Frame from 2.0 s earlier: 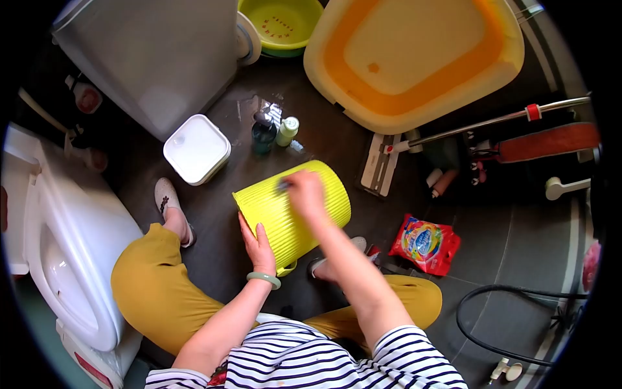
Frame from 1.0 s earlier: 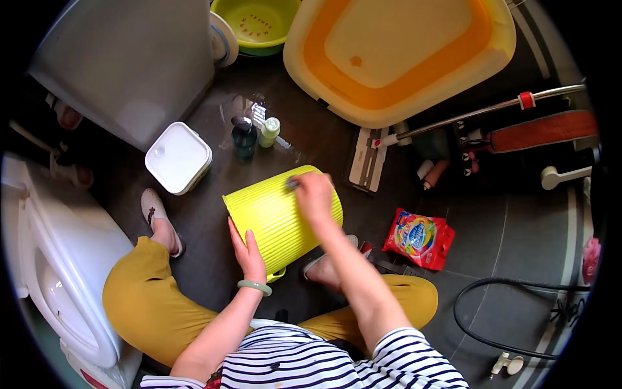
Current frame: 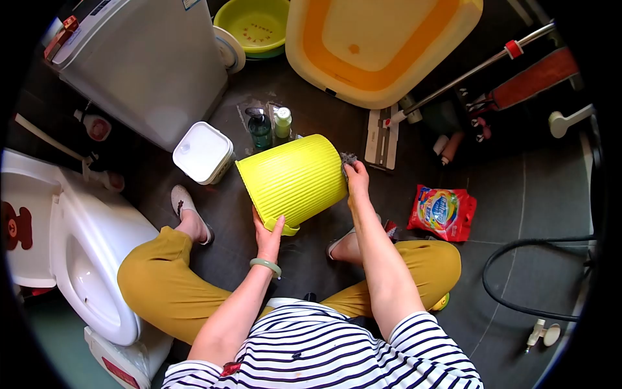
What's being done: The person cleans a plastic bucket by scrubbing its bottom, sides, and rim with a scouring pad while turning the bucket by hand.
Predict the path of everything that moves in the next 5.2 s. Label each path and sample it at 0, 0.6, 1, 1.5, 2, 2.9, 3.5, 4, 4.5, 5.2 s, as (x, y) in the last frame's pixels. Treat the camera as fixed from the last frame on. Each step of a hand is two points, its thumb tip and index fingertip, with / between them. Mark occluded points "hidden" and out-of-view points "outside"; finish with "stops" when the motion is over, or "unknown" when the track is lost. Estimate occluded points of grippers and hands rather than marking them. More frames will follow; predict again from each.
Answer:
yellow-green ribbed plastic bucket: (293, 181) (285, 210) (287, 208) (289, 208) stops
gray steel scouring pad: (348, 160) (326, 178) (329, 177) (335, 178) (341, 184) (291, 201) (334, 185) (309, 198) (302, 202) (265, 204)
left hand: (272, 202)/(249, 188) (259, 204)/(232, 192) (246, 197)/(230, 189) stops
right hand: (336, 149)/(336, 145) (319, 169)/(320, 161) (324, 167)/(322, 161) (333, 169)/(330, 162) (338, 173)/(337, 167) (292, 193)/(288, 185) (330, 177)/(328, 171) (307, 190)/(304, 182) (302, 192)/(298, 185) (270, 191)/(262, 186)

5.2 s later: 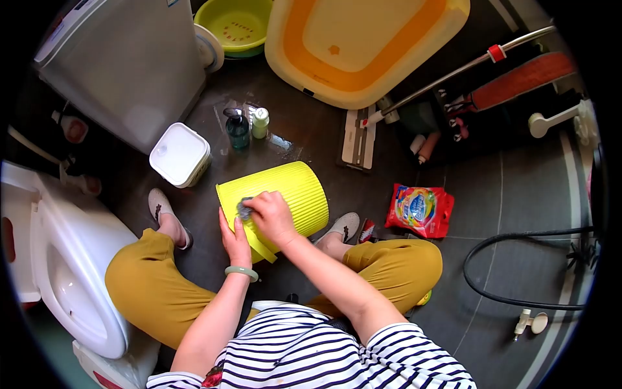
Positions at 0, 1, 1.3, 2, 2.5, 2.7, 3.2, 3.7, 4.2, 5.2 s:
gray steel scouring pad: (245, 208) (290, 182) (257, 196) (294, 184) (298, 185) (305, 181) (255, 198) (249, 189) (282, 176) (329, 176)
right hand: (250, 194)/(241, 189) (289, 171)/(284, 165) (266, 182)/(260, 174) (296, 172)/(290, 166) (297, 174)/(293, 167) (305, 171)/(300, 164) (260, 184)/(253, 178) (250, 173)/(244, 169) (284, 161)/(278, 157) (318, 164)/(318, 162)

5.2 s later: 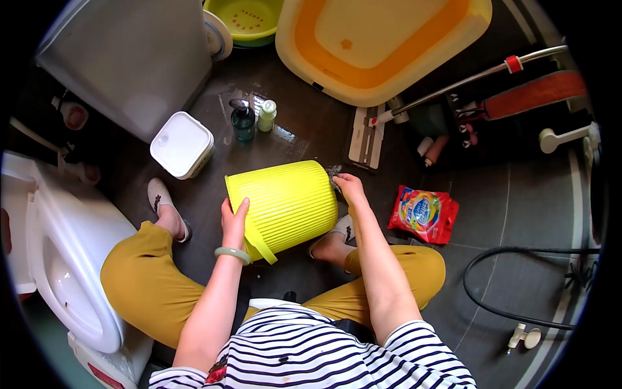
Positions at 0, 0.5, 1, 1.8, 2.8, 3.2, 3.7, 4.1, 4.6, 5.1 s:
yellow-green ribbed plastic bucket: (282, 207) (258, 184) (254, 186) (257, 183) (257, 186) (255, 185) (259, 185) (259, 184) (261, 185) (266, 192)
gray steel scouring pad: (334, 176) (322, 183) (305, 169) (239, 185) (241, 187) (288, 162) (273, 167) (309, 153) (310, 158) (309, 164)
left hand: (236, 188)/(221, 181) (228, 194)/(203, 179) (213, 181)/(196, 171) (208, 183)/(196, 172) (208, 191)/(197, 179) (211, 191)/(199, 179) (213, 193)/(199, 180) (216, 194)/(201, 182) (224, 204)/(207, 190) (234, 218)/(215, 201)
right hand: (324, 163)/(324, 161) (309, 166)/(306, 161) (300, 159)/(301, 148) (242, 174)/(233, 167) (241, 178)/(234, 171) (286, 153)/(281, 145) (270, 157)/(264, 150) (303, 143)/(299, 137) (303, 148)/(298, 141) (304, 151)/(301, 145)

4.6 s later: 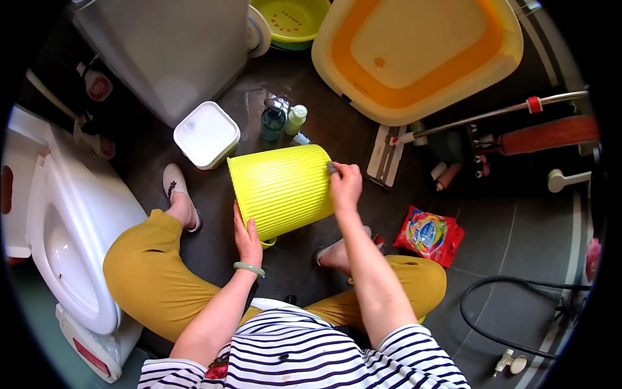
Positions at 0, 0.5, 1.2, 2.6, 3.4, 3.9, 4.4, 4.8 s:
yellow-green ribbed plastic bucket: (282, 190) (286, 197) (290, 201) hidden (291, 211) (297, 212) stops
gray steel scouring pad: (332, 169) (330, 175) (262, 206) (287, 207) (328, 194) (285, 209) (258, 216) (264, 213)
left hand: (242, 202)/(227, 186) (250, 217)/(234, 198) (235, 176)/(222, 171) unknown
right hand: (327, 159)/(323, 151) (328, 162)/(326, 156) (264, 197)/(259, 188) (288, 197)/(283, 190) (326, 184)/(323, 177) (285, 199)/(280, 192) (262, 202)/(256, 193) (268, 200)/(264, 193)

